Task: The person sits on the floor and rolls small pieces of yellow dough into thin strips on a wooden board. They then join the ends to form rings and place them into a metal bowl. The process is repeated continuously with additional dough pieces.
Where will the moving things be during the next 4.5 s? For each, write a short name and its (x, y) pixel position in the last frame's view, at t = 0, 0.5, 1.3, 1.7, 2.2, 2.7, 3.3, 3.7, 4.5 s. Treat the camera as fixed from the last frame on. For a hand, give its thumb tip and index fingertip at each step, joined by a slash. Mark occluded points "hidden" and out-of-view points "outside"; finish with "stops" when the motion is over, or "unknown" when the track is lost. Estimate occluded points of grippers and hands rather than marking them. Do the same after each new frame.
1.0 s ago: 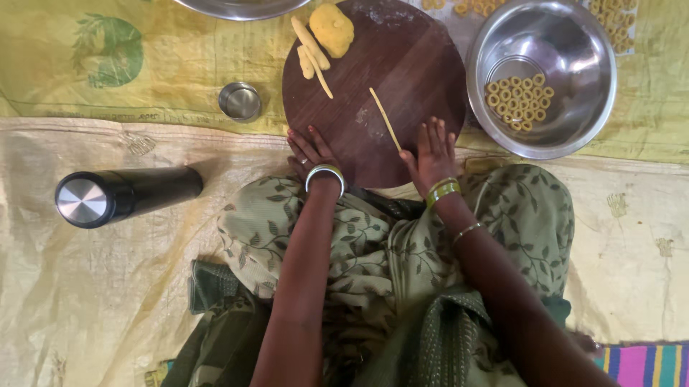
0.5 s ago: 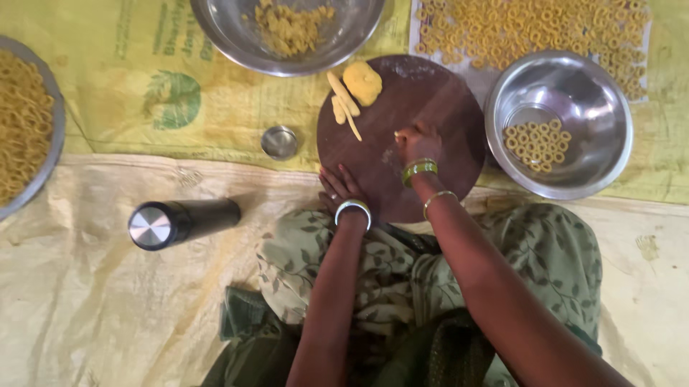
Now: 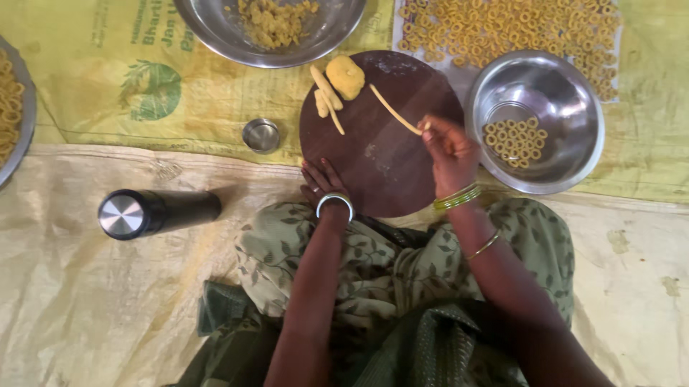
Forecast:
thin yellow dough strip: (394, 112) (394, 157) (399, 157) (378, 181) (368, 181) (385, 177) (386, 178) (388, 175) (395, 174)
left hand: (335, 184)/(321, 158) (353, 200)/(342, 170) (395, 201)/(392, 198) (383, 188)/(394, 190) (376, 186)/(377, 190) (376, 185)/(378, 181) (378, 191)/(368, 171) (385, 192)/(369, 169) (372, 193)/(350, 168)
right hand: (422, 140)/(426, 128) (417, 176)/(419, 168) (417, 173)/(418, 165) (404, 200)/(404, 191) (402, 191)/(402, 184) (395, 193)/(392, 188) (392, 194)/(388, 190) (392, 194)/(391, 189) (413, 183)/(409, 174)

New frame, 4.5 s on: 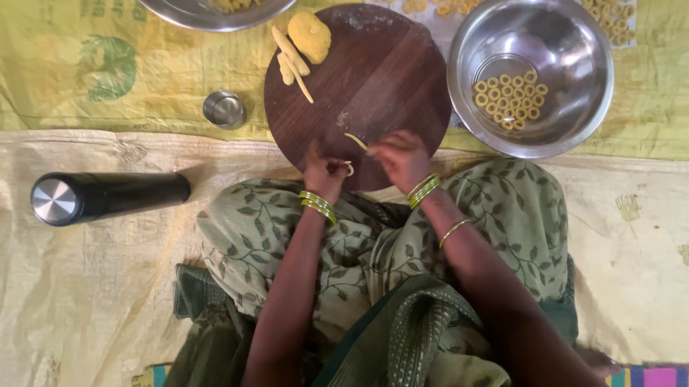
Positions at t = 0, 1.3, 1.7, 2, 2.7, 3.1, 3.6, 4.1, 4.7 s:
thin yellow dough strip: (363, 145) (370, 97) stops
left hand: (344, 167)/(319, 141) (348, 159)/(336, 146) (348, 162)/(337, 148) (352, 168)/(341, 150) (355, 168)/(342, 150) (356, 166)/(338, 146) (350, 161)/(332, 141) (354, 160)/(351, 149) (340, 163)/(334, 143)
right hand: (381, 154)/(375, 144) (360, 168)/(359, 161) (363, 168)/(359, 161) (365, 171)/(356, 161) (388, 158)/(383, 144) (369, 163)/(362, 155) (382, 157)/(378, 151) (386, 170)/(382, 164) (365, 172)/(361, 166)

